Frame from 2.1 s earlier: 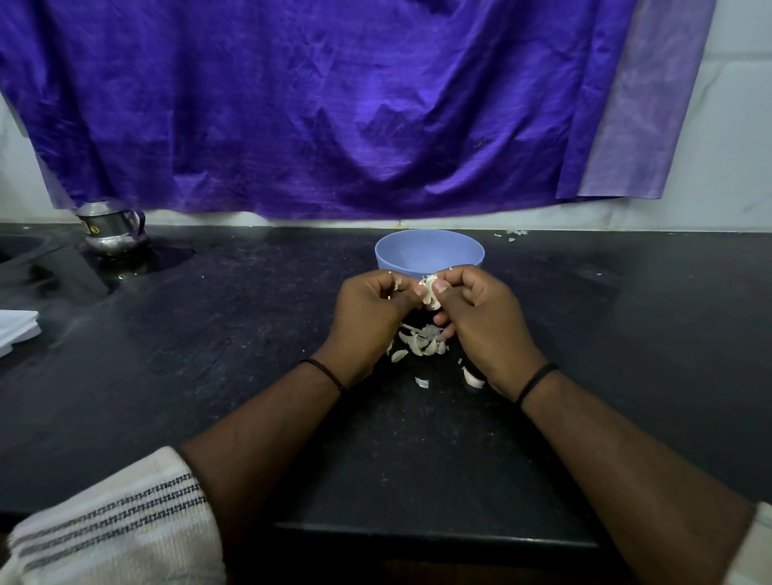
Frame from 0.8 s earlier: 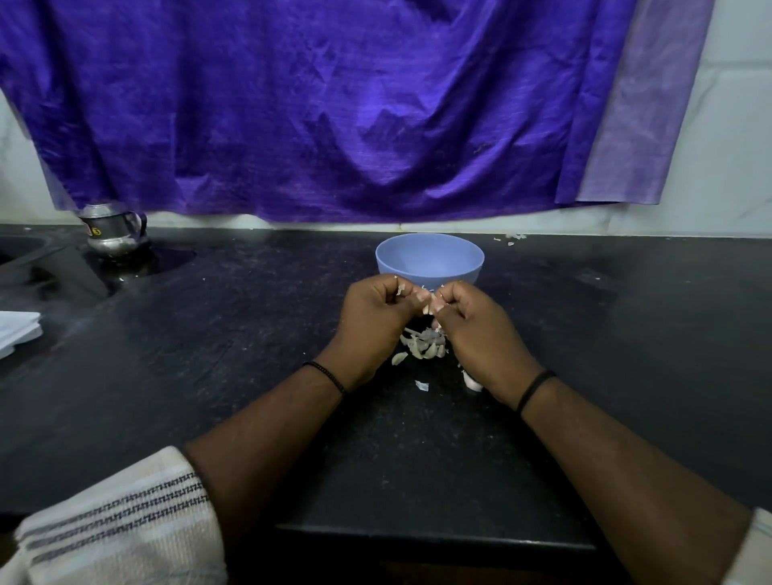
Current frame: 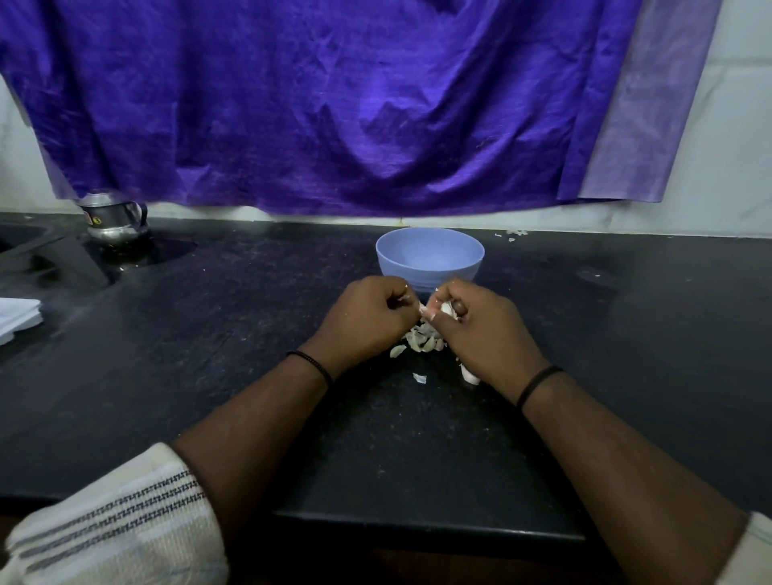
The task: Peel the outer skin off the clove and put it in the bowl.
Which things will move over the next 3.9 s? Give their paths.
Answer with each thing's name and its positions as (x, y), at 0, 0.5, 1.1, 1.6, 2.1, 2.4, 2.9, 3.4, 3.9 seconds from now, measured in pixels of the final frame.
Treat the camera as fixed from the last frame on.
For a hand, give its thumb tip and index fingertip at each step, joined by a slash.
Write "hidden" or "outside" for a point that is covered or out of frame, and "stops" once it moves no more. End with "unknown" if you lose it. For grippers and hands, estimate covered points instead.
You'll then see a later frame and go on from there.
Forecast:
small garlic bulb cluster: (434, 309) (435, 295) (431, 298) (433, 292) (429, 293) (428, 298) (439, 290) (438, 298) (434, 290)
left hand: (413, 307)/(415, 314) (421, 294)/(423, 289) (418, 292)/(420, 296) (418, 276)/(421, 291) (417, 277)/(417, 312) (419, 277)/(416, 314) (426, 280)/(428, 304) (429, 275)/(440, 307) (428, 267)/(429, 305)
right hand: (429, 309)/(429, 312) (431, 308)/(440, 294) (429, 306)/(433, 298) (434, 299)/(440, 295) (426, 297)/(436, 294) (435, 292)/(435, 311) (450, 277)/(443, 304) (443, 266)/(440, 324) (447, 270)/(422, 293)

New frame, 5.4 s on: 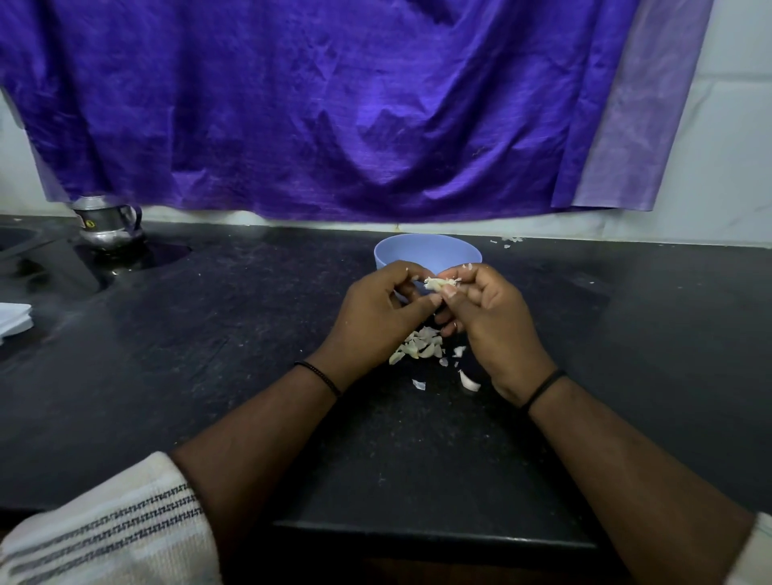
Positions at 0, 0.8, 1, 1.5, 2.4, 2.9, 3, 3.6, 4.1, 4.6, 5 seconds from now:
left hand: (431, 298)/(432, 283) (424, 294)/(420, 300) (426, 292)/(422, 297) (426, 290)/(417, 308) (422, 287)/(421, 294) (406, 278)/(407, 291) (408, 277)/(406, 291) (424, 296)/(426, 302) (429, 294)/(429, 302) (417, 287)/(424, 296) (421, 289)/(424, 295)
right hand: (442, 289)/(440, 281) (428, 299)/(427, 286) (430, 297)/(432, 289) (439, 281)/(441, 283) (434, 292)/(434, 292) (453, 297)/(447, 294) (448, 304)/(442, 301) (440, 298)/(434, 305) (442, 297)/(445, 311) (437, 293)/(431, 283) (435, 291)/(430, 279)

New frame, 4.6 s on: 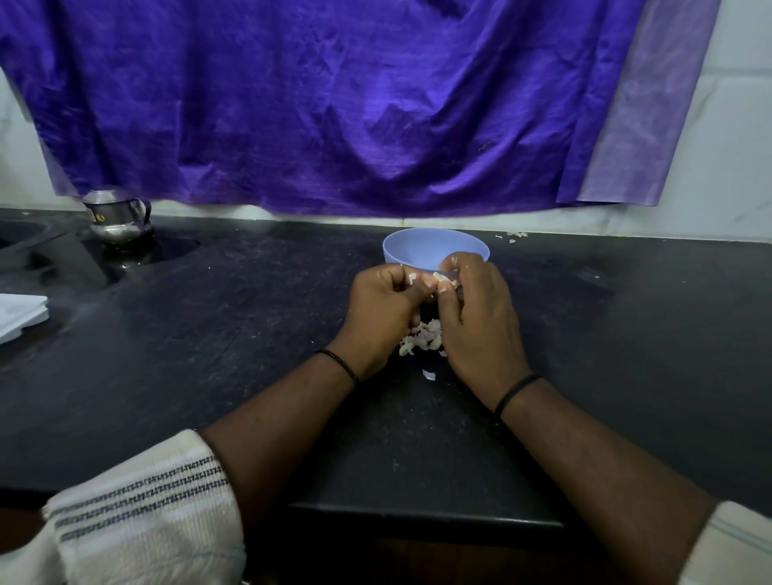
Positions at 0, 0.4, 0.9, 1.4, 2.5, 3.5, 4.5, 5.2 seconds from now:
left hand: (427, 279)/(433, 289) (430, 282)/(434, 288) (426, 277)/(431, 288) (412, 270)/(415, 278) (443, 269)/(437, 294) (420, 269)/(424, 282) (439, 324)/(439, 321) (396, 295)/(421, 306)
right hand: (446, 286)/(441, 276) (445, 284)/(440, 272) (442, 282)/(448, 276) (455, 292)/(447, 282) (444, 281)/(448, 303) (453, 284)/(450, 272) (515, 298)/(510, 299) (462, 325)/(446, 324)

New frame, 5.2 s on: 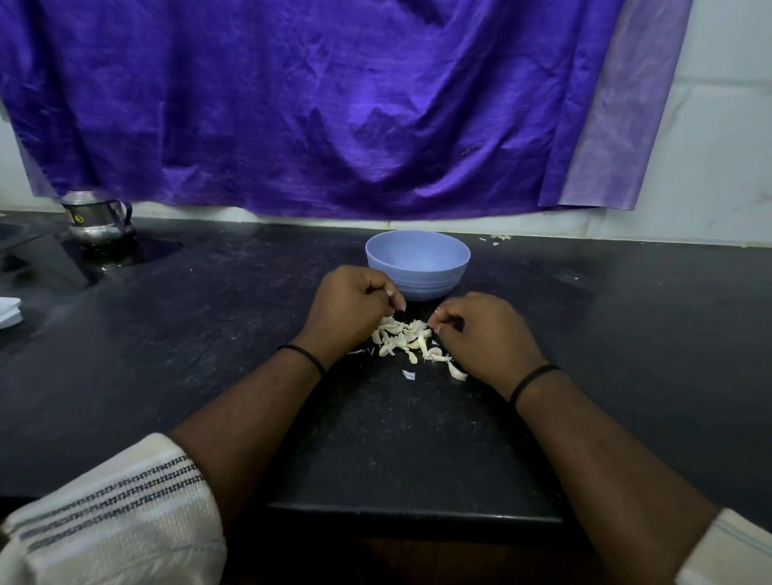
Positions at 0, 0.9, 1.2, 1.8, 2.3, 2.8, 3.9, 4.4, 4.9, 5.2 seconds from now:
single garlic clove: hidden (432, 303) (430, 304) (424, 305) (420, 313) (418, 296) (425, 288) (424, 286) (422, 298) (419, 304)
left hand: (378, 296)/(402, 307) (412, 290)/(412, 285) (421, 312)/(415, 295) (422, 315)/(414, 304) (418, 321)/(414, 309) (415, 301)/(408, 295) (417, 295)/(417, 281) (420, 292)/(417, 284) (419, 297)/(414, 292) (416, 305)/(414, 296)
right hand: (443, 325)/(427, 325) (431, 313)/(432, 297) (431, 309)/(429, 300) (423, 311)/(421, 303) (419, 315)/(418, 311) (421, 300)/(420, 297) (431, 290)/(429, 291) (427, 293)/(429, 292) (422, 301)/(425, 301) (419, 307)/(421, 306)

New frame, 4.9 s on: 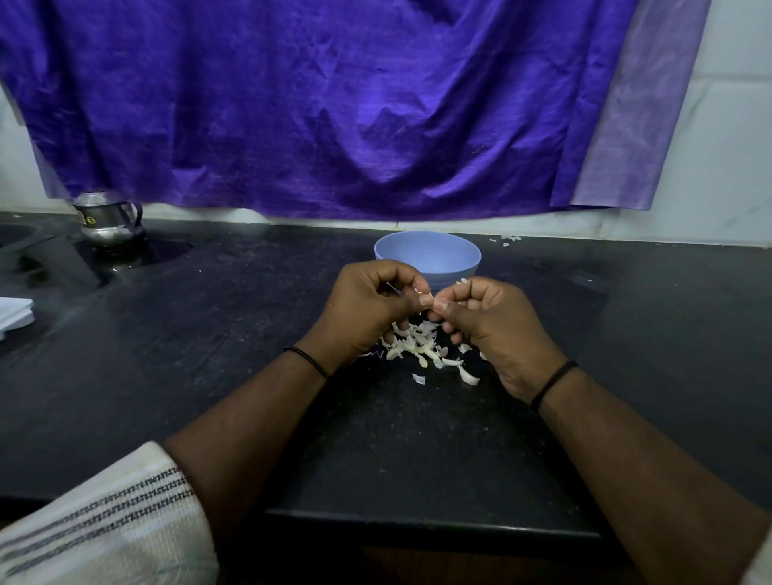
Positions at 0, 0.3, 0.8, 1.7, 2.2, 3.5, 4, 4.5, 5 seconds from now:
single garlic clove: (432, 300) (429, 307) (427, 305) (450, 272) (443, 274) (447, 276) (437, 286) (437, 295) (438, 298)
left hand: (429, 300)/(424, 294) (426, 307)/(424, 299) (425, 305)/(423, 305) (429, 295)/(428, 295) (433, 280)/(429, 297) (415, 282)/(419, 285) (429, 292)/(431, 288) (434, 302)/(438, 297) (434, 304)/(439, 301)
right hand: (432, 303)/(435, 303) (429, 309)/(431, 308) (427, 313)/(430, 311) (451, 273)/(447, 275) (444, 278)/(448, 278) (450, 278)/(452, 266) (440, 286)/(445, 281) (442, 297)/(440, 289) (446, 301)/(469, 286)

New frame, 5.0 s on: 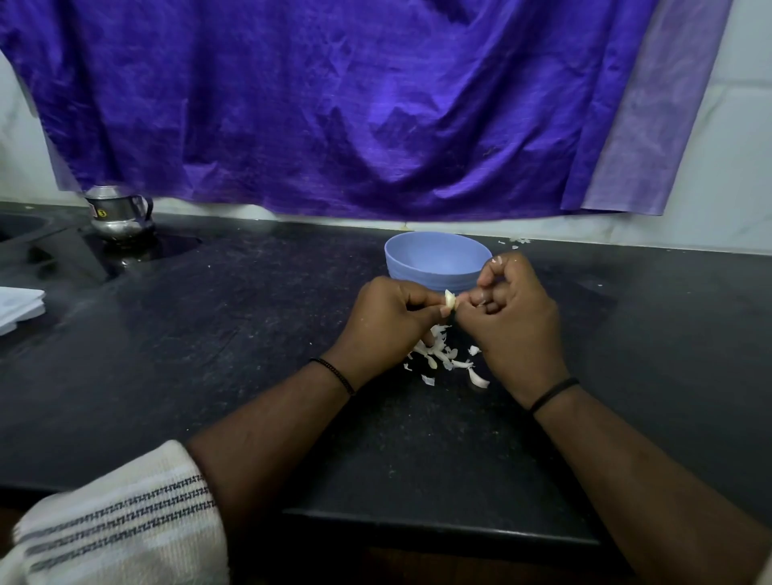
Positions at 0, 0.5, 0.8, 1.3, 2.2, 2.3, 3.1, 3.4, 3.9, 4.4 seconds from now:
single garlic clove: (450, 299) (450, 296) (450, 298) (449, 296) (449, 290) (450, 292) (448, 295) (440, 284) (438, 287) (432, 283)
left hand: (445, 306)/(450, 302) (441, 296)/(445, 310) (445, 284)/(446, 304) (440, 293)/(440, 306) (435, 295)/(437, 286) (435, 290)/(433, 283) (434, 292)/(439, 295) (426, 284)/(431, 283) (424, 286)/(427, 283) (420, 277)/(422, 290)
right hand: (458, 302)/(482, 288) (461, 295)/(494, 281) (458, 297)/(488, 281) (462, 295)/(492, 278) (447, 290)/(470, 279) (447, 290)/(471, 279) (459, 293)/(487, 277) (468, 291)/(472, 287) (446, 293)/(453, 283) (444, 308)/(448, 305)

